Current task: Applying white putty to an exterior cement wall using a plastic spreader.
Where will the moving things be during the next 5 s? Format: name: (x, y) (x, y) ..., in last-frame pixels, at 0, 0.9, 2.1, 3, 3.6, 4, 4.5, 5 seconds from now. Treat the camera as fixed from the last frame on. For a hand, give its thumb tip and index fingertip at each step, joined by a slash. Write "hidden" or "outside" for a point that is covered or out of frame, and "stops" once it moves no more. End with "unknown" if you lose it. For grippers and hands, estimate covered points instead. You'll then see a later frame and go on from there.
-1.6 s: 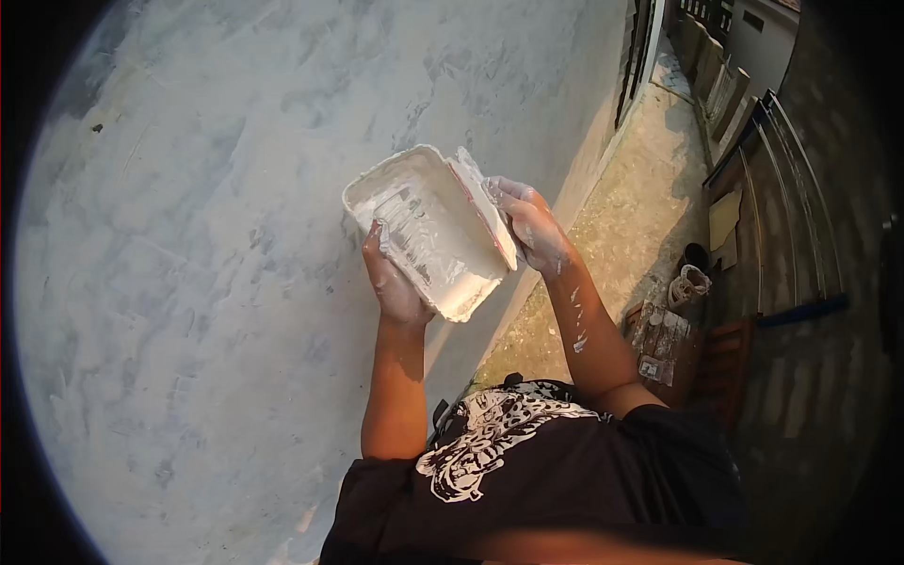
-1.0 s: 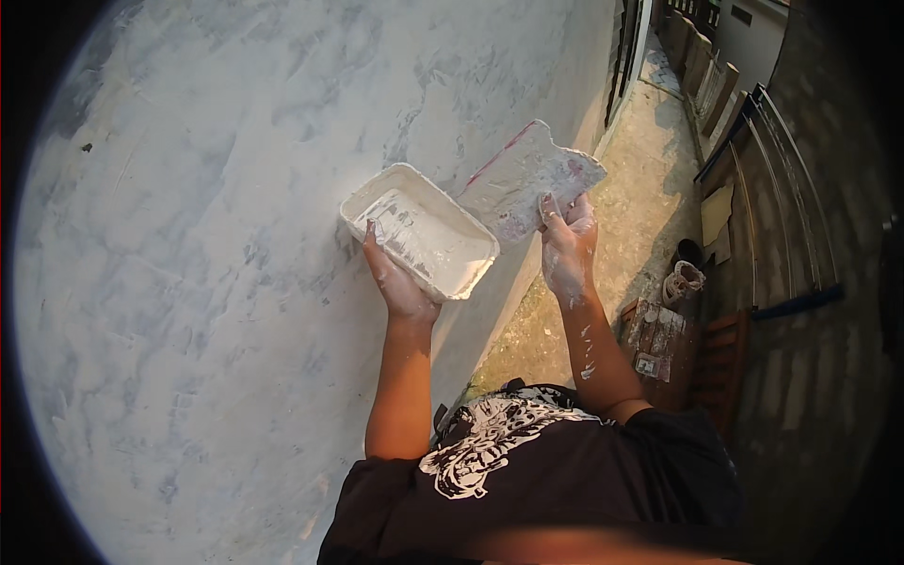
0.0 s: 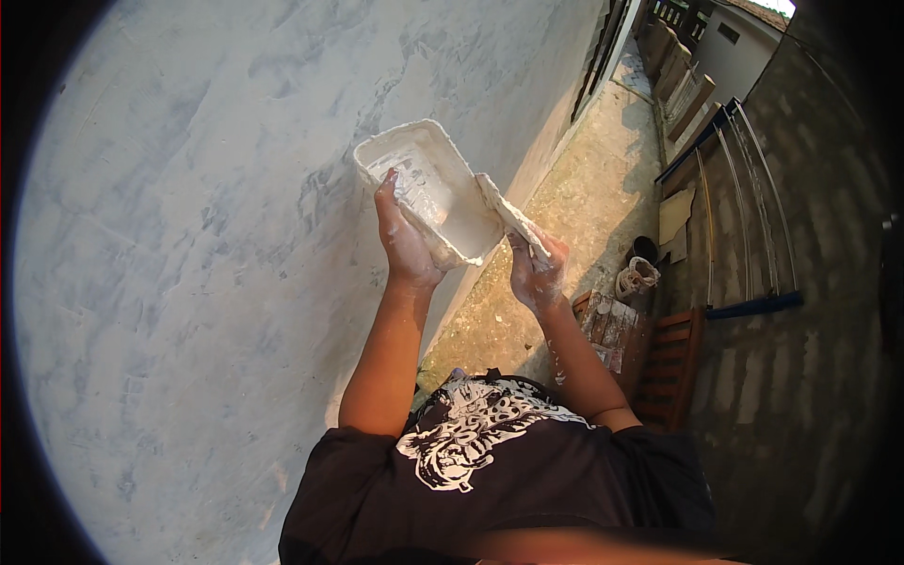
rectangular plastic putty tub: (429, 194) (419, 210) (426, 211) (451, 208) (455, 207) (432, 193) outside hidden
putty-covered plastic spreader: (514, 220) (515, 160) (501, 210) (548, 215) (522, 229) (538, 203) outside hidden
left hand: (387, 174)/(418, 156) (373, 191)/(406, 174) (377, 191)/(416, 165) (405, 186)/(441, 167) (420, 191)/(458, 176) (371, 180)/(420, 153) unknown
right hand: (513, 229)/(510, 217) (533, 160)/(529, 128) (506, 195)/(496, 176) (565, 200)/(551, 208) (546, 222)/(537, 222) (563, 191)/(539, 179) outside unknown

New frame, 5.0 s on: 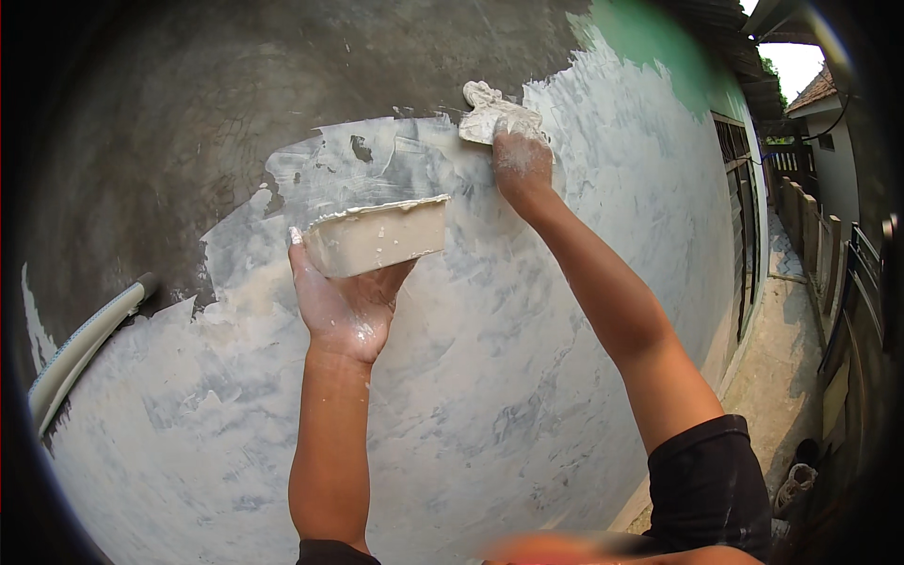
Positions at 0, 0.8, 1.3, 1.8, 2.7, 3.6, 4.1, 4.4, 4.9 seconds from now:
rectangular plastic putty tub: (377, 236) (420, 251) (418, 247) (429, 261) (491, 285) (464, 313) (455, 310) (461, 316) (463, 312)
putty-covered plastic spreader: (499, 119) (478, 83) (509, 117) (503, 191) (542, 140) (540, 257) (529, 274) (576, 175) (597, 217)
left hand: (307, 235)/(365, 208) (337, 240)/(405, 217) (340, 238)/(404, 216) (352, 250)/(413, 226) (419, 267)/(472, 246) (397, 298)/(450, 275) (394, 305)/(445, 277) (400, 308)/(449, 283) (405, 308)/(447, 282)
right hand: (507, 147)/(506, 135) (502, 89)/(475, 72) (539, 136)/(506, 121) (537, 201)/(520, 192) (559, 161)/(554, 157) (557, 267)/(537, 248) (557, 288)/(538, 264) (595, 194)/(579, 177) (608, 232)/(601, 222)

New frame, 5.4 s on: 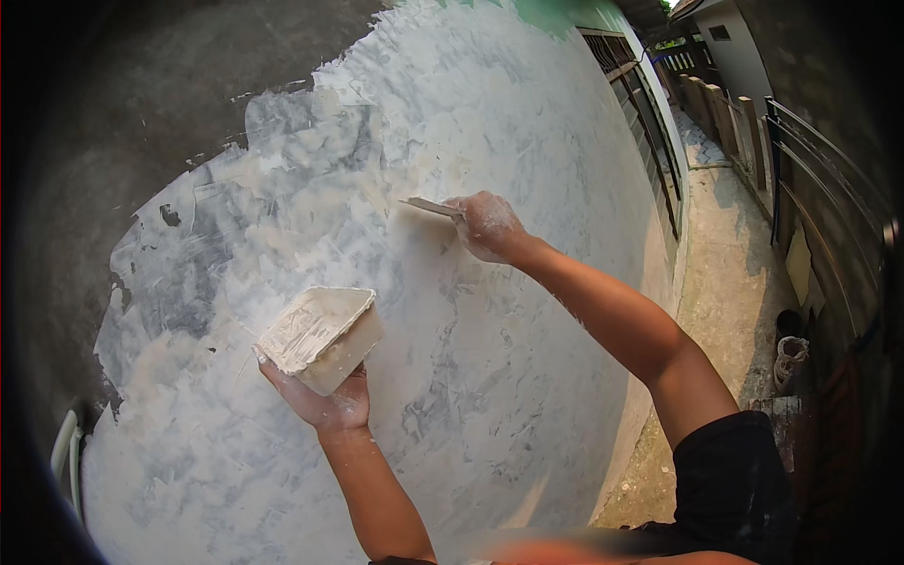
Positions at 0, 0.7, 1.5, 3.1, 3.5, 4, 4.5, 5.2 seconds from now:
rectangular plastic putty tub: (321, 338) (259, 399) (226, 476) (223, 523) (263, 551) outside outside outside
putty-covered plastic spreader: (435, 209) (280, 270) (173, 314) (156, 341) (243, 444) (335, 505) (339, 531) (355, 561)
left hand: (262, 353)/(298, 312) (213, 420)/(233, 376) (187, 498)/(197, 456) (188, 551)/(182, 510) outside/(222, 543) outside outside outside
right hand: (468, 220)/(447, 207) (319, 289)/(305, 276) (218, 327)/(217, 319) (184, 326)/(180, 319) (264, 462)/(258, 450) (343, 521)/(340, 511) (344, 544)/(341, 533) (369, 564)/(353, 563)

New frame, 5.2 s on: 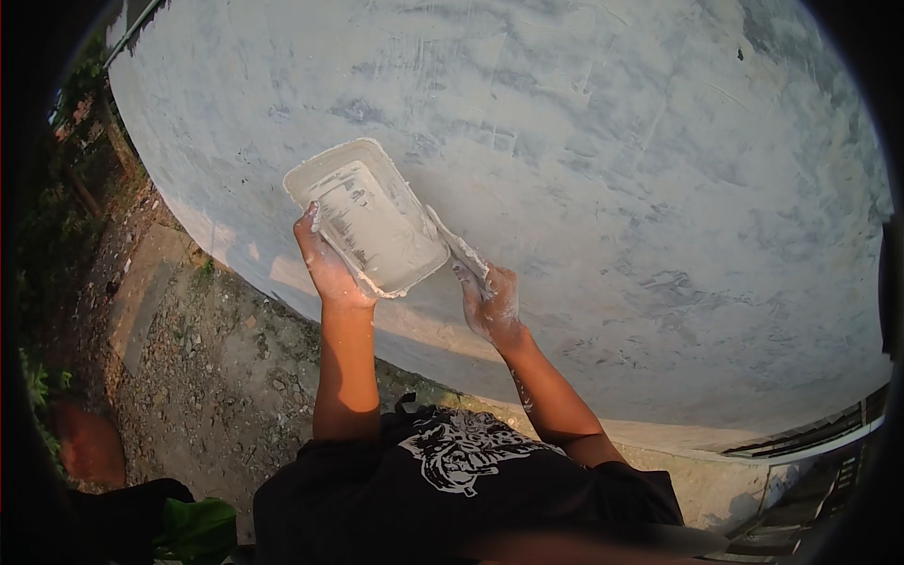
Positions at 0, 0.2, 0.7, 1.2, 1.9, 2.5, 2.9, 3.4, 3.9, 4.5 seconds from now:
rectangular plastic putty tub: (367, 218) (359, 218) (357, 225) (355, 226) (355, 226) (365, 219) (358, 223) (331, 232) (328, 240) (324, 230)
putty-covered plastic spreader: (460, 250) (472, 264) (474, 276) (466, 285) (468, 275) (472, 268) (461, 256) (433, 258) (428, 277) (463, 239)
left hand: (308, 207)/(338, 180) (293, 211)/(323, 187) (289, 236)/(318, 196) (299, 266)/(318, 206) (305, 252)/(322, 201) (318, 252)/(331, 198) (313, 263)/(312, 210) (297, 275)/(296, 220) (288, 282)/(292, 230) (285, 269)/(300, 219)
right hand: (463, 267)/(457, 249) (474, 268)/(473, 253) (473, 257)/(454, 265) (455, 270)/(442, 285) (467, 251)/(430, 249) (467, 252)/(442, 260) (452, 248)/(434, 256) (428, 245)/(414, 262) (425, 255)/(405, 266) (481, 218)/(479, 198)

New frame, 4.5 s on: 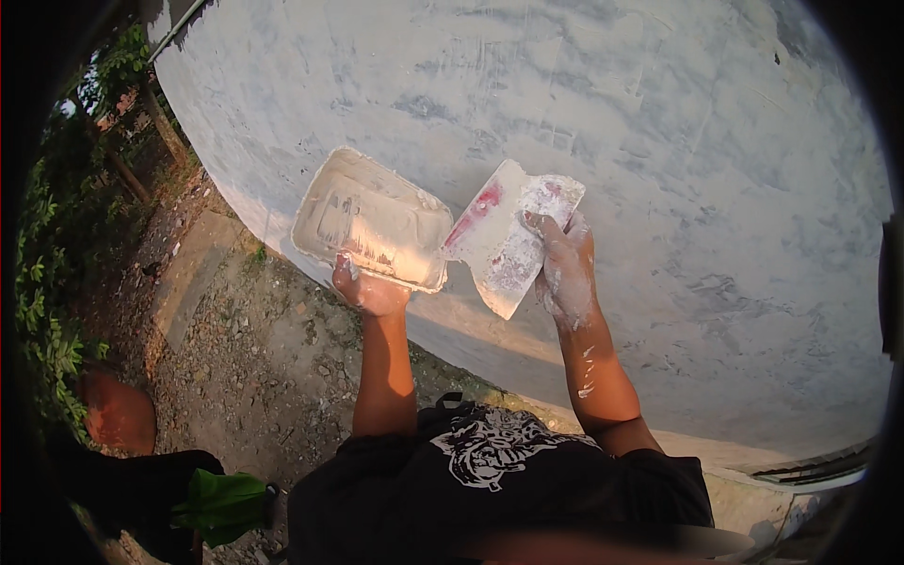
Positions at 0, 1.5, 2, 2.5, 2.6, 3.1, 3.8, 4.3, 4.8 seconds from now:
rectangular plastic putty tub: (373, 220) (505, 166) outside outside outside outside outside outside outside
putty-covered plastic spreader: (513, 234) (671, 122) hidden hidden hidden hidden hidden hidden outside
left hand: (332, 256)/(349, 209) (435, 136)/(495, 112) outside outside outside outside outside outside outside
right hand: (531, 214)/(529, 193) (705, 136)/(720, 121) unknown

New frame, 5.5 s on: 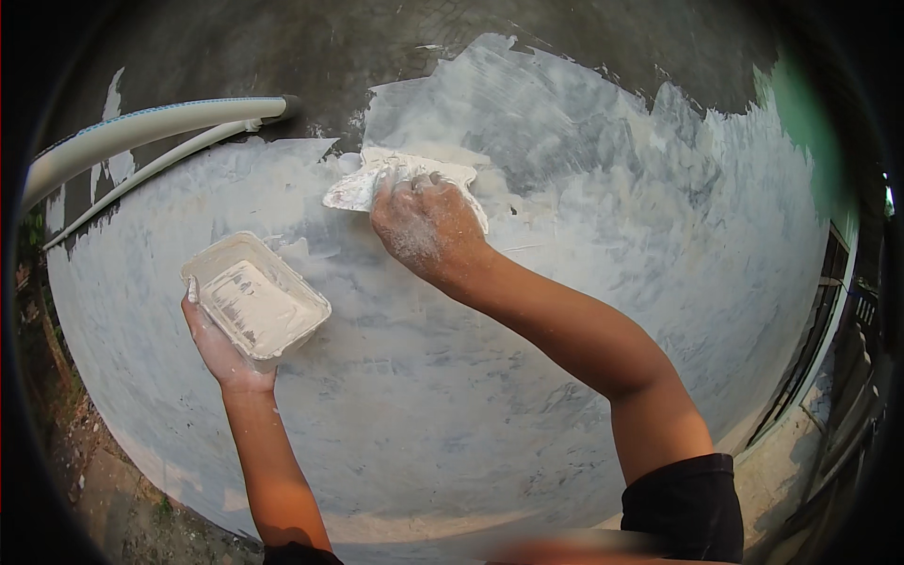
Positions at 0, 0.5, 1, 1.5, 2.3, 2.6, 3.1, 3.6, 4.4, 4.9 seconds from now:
rectangular plastic putty tub: (256, 297) (245, 310) (194, 339) (195, 335) (183, 358) (175, 366) (222, 363) (314, 337) (290, 327) (254, 333)
putty-covered plastic spreader: (404, 185) (406, 80) (377, 115) (331, 254) (376, 125) (303, 293) (475, 271) (522, 286) (485, 263) (401, 263)
left hand: (194, 284)/(227, 253) (181, 298)/(213, 264) (136, 330)/(164, 294) (134, 325)/(159, 291) (124, 352)/(146, 317) (119, 357)/(141, 324) (169, 348)/(195, 320) (250, 318)/(281, 293) (230, 311)/(261, 281) (199, 325)/(224, 297)
right hand: (406, 205)/(404, 182) (394, 112)/(393, 99) (389, 136)/(388, 130) (339, 270)/(326, 251) (361, 148)/(362, 134) (304, 314)/(293, 301) (482, 285)/(467, 253) (529, 304)/(514, 268) (501, 278)/(488, 252) (393, 275)/(386, 244)

